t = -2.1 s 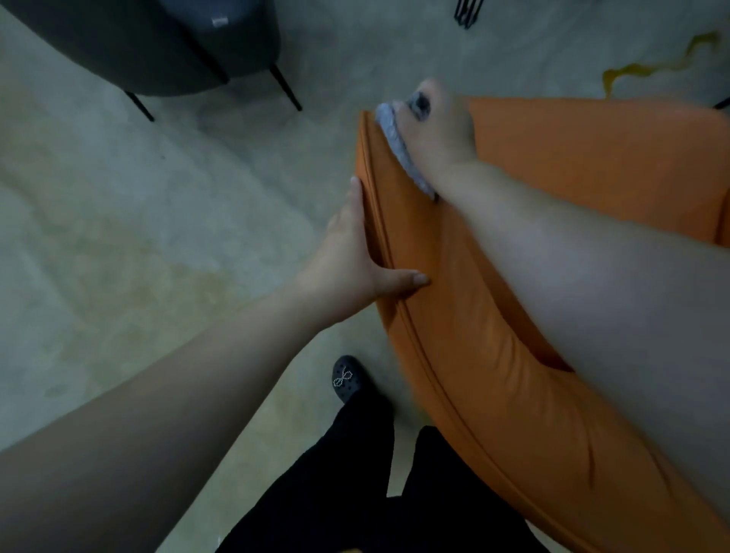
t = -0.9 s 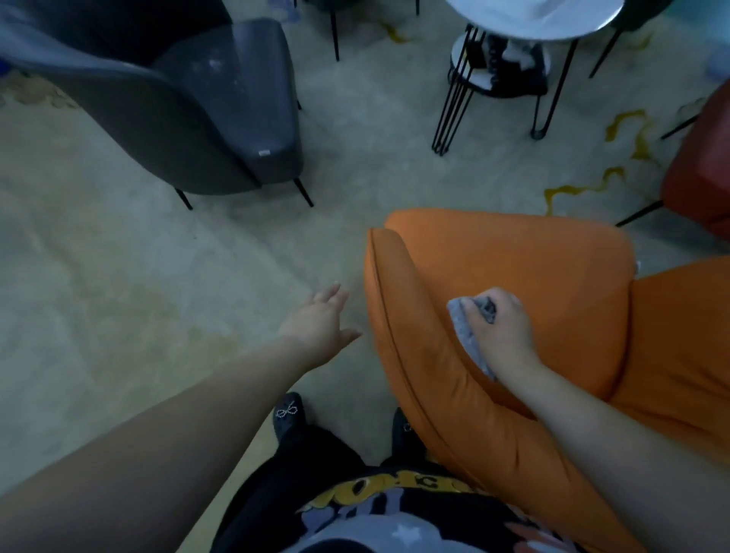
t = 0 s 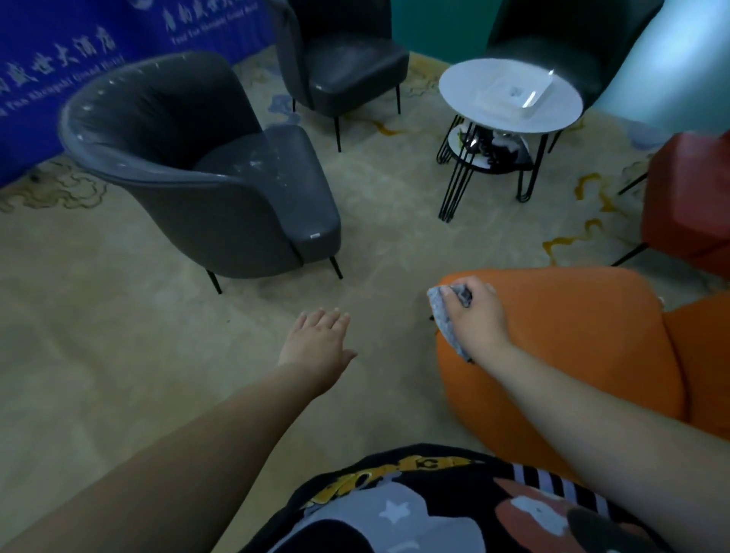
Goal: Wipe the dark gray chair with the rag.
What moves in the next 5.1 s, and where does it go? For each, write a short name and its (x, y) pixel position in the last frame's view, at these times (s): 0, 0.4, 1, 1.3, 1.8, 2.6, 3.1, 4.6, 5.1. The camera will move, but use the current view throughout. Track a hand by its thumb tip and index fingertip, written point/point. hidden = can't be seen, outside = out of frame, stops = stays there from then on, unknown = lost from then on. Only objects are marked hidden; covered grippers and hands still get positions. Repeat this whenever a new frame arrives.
light gray rag: (444, 314) (447, 271) (437, 208) (429, 164) (423, 129) (351, 73) (303, 55) (266, 148) (254, 185)
left hand: (358, 343)/(348, 304) (370, 306)/(358, 272) (369, 245)/(358, 222) (360, 203)/(354, 185) (358, 164)/(354, 151) (318, 121)/(300, 116) (273, 117)/(254, 115) (292, 192)/(258, 200) (292, 204)/(260, 203)
right hand: (446, 289)/(453, 296) (444, 250)/(449, 255) (436, 187)/(439, 193) (430, 147)/(434, 153) (426, 113)/(429, 118) (344, 62)/(348, 64) (294, 44)/(296, 46) (258, 146)/(253, 147) (254, 185)/(246, 186)

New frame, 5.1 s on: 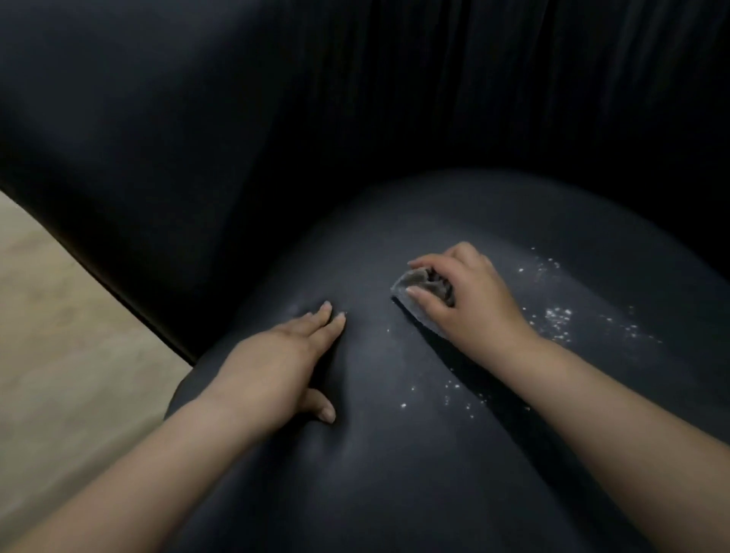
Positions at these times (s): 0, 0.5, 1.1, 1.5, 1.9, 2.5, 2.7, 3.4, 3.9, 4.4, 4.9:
light gray rag: (419, 291) (404, 268) (340, 289) (417, 273) (415, 295) (418, 314) (371, 353) (522, 323) (657, 355) (621, 351) (597, 337)
left hand: (340, 413)/(352, 302) (346, 413)/(340, 310) (340, 400)/(307, 302) (381, 360)/(365, 283) (383, 336)/(374, 279) (363, 332)/(371, 284) (343, 331)/(367, 292) (395, 357)/(383, 293) (481, 389)/(470, 309) (494, 391)/(482, 314) (501, 385)/(490, 311)
right hand: (412, 290)/(414, 266) (390, 276)/(404, 244) (332, 299)/(333, 272) (414, 281)/(417, 260) (412, 302)/(413, 279) (416, 309)/(422, 291) (359, 355)/(367, 323) (513, 327)/(517, 306) (646, 343)/(653, 325) (617, 356)/(622, 339) (585, 343)/(590, 317)

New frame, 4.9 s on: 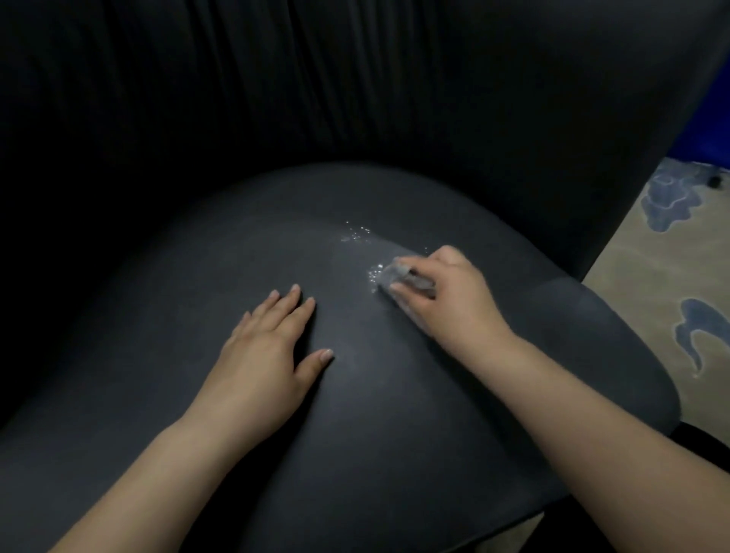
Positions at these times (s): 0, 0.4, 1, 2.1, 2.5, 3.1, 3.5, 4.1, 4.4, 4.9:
light gray rag: (400, 278) (419, 241) (349, 265) (307, 248) (306, 259) (405, 247) (370, 262) (342, 317) (336, 305) (397, 236)
left hand: (331, 345)/(312, 284) (344, 304)/(318, 250) (308, 276)/(294, 234) (296, 264)/(283, 226) (296, 265)/(284, 228) (283, 281)/(282, 241) (214, 349)/(212, 302) (276, 397)/(236, 305) (297, 421)/(251, 307) (259, 381)/(236, 300)
right hand: (393, 286)/(392, 263) (409, 246)/(413, 231) (347, 263)/(350, 244) (302, 248)/(301, 229) (304, 265)/(299, 246) (396, 251)/(394, 234) (356, 270)/(358, 252) (339, 326)/(339, 292) (329, 316)/(329, 287) (386, 240)/(383, 214)

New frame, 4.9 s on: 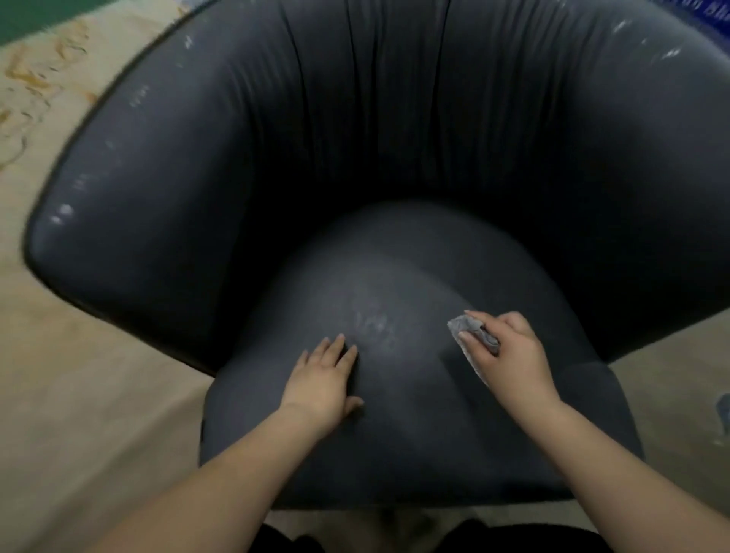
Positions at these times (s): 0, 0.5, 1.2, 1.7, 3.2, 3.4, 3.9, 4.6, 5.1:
light gray rag: (469, 334) (347, 248) (168, 223) (115, 169) (95, 157) (179, 184) (136, 96) (216, 54) (198, 24)
left hand: (366, 393)/(357, 335) (160, 246)/(193, 202) (38, 146)/(80, 117) (88, 149)/(101, 124) (92, 130)/(107, 111) (91, 130)/(108, 105) (115, 111)/(151, 49) (171, 46)/outside (179, 46)/(242, 7)
right hand: (461, 336)/(463, 313) (349, 236)/(355, 208) (174, 207)/(199, 178) (136, 160)/(150, 133) (96, 146)/(135, 146) (182, 163)/(207, 172) (133, 85)/(165, 77) (212, 39)/(247, 38) (194, 19)/(227, 1)

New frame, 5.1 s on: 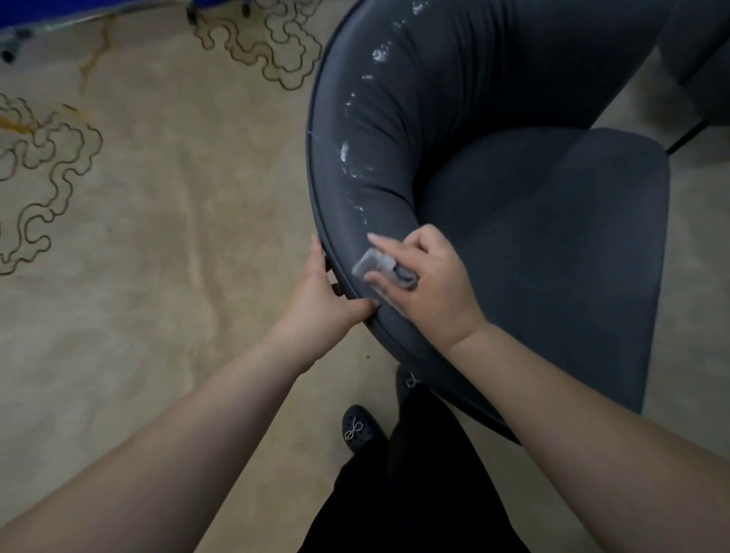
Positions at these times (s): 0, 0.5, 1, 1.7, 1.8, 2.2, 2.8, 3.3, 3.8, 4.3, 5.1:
light gray rag: (382, 269) (376, 244) (356, 211) (323, 123) (317, 81) (338, 106) (386, 29) (403, 28) outside outside outside
left hand: (379, 302)/(336, 227) (369, 263)/(327, 187) (357, 243)/(319, 166) (339, 195)/(321, 128) (335, 188)/(320, 122) (326, 144)/(324, 63) (344, 89)/(342, 14) (359, 64)/outside (386, 13)/outside (397, 3)/outside outside
right hand: (370, 273)/(375, 229) (365, 246)/(369, 205) (342, 214)/(341, 176) (312, 122)/(317, 98) (308, 87)/(315, 63) (331, 106)/(344, 79) (376, 30)/(396, 9) (397, 25)/(416, 9) outside outside outside

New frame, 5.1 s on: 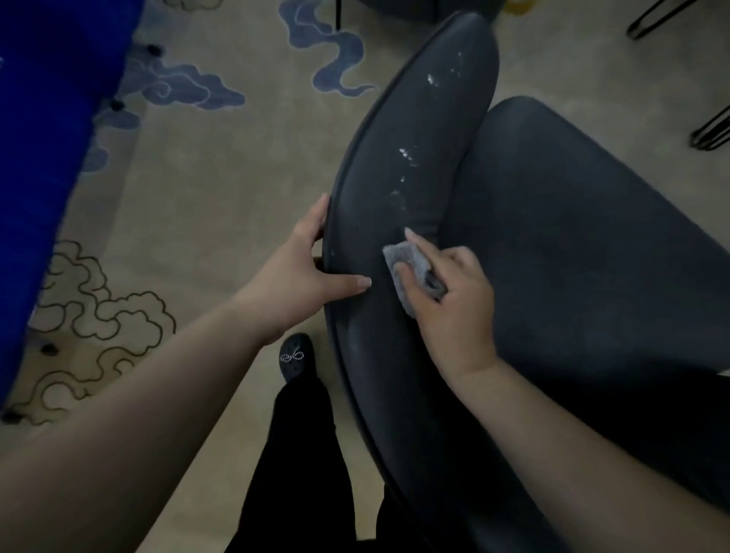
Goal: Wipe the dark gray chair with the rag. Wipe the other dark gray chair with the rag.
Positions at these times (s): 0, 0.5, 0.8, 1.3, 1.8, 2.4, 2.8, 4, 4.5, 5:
light gray rag: (408, 267) (410, 221) (423, 126) (428, 83) (450, 52) (493, 34) (491, 23) outside outside outside
left hand: (368, 284)/(329, 193) (369, 210)/(359, 124) (363, 194)/(377, 112) (377, 158)/(383, 83) (393, 148)/(404, 69) (433, 112)/(421, 46) (436, 115)/(421, 47) outside outside outside
right hand: (400, 261)/(409, 225) (399, 213)/(415, 183) (419, 115)/(438, 100) (421, 73)/(443, 54) (439, 43)/(460, 27) (488, 24)/(486, 36) (485, 10)/(487, 24) outside outside outside

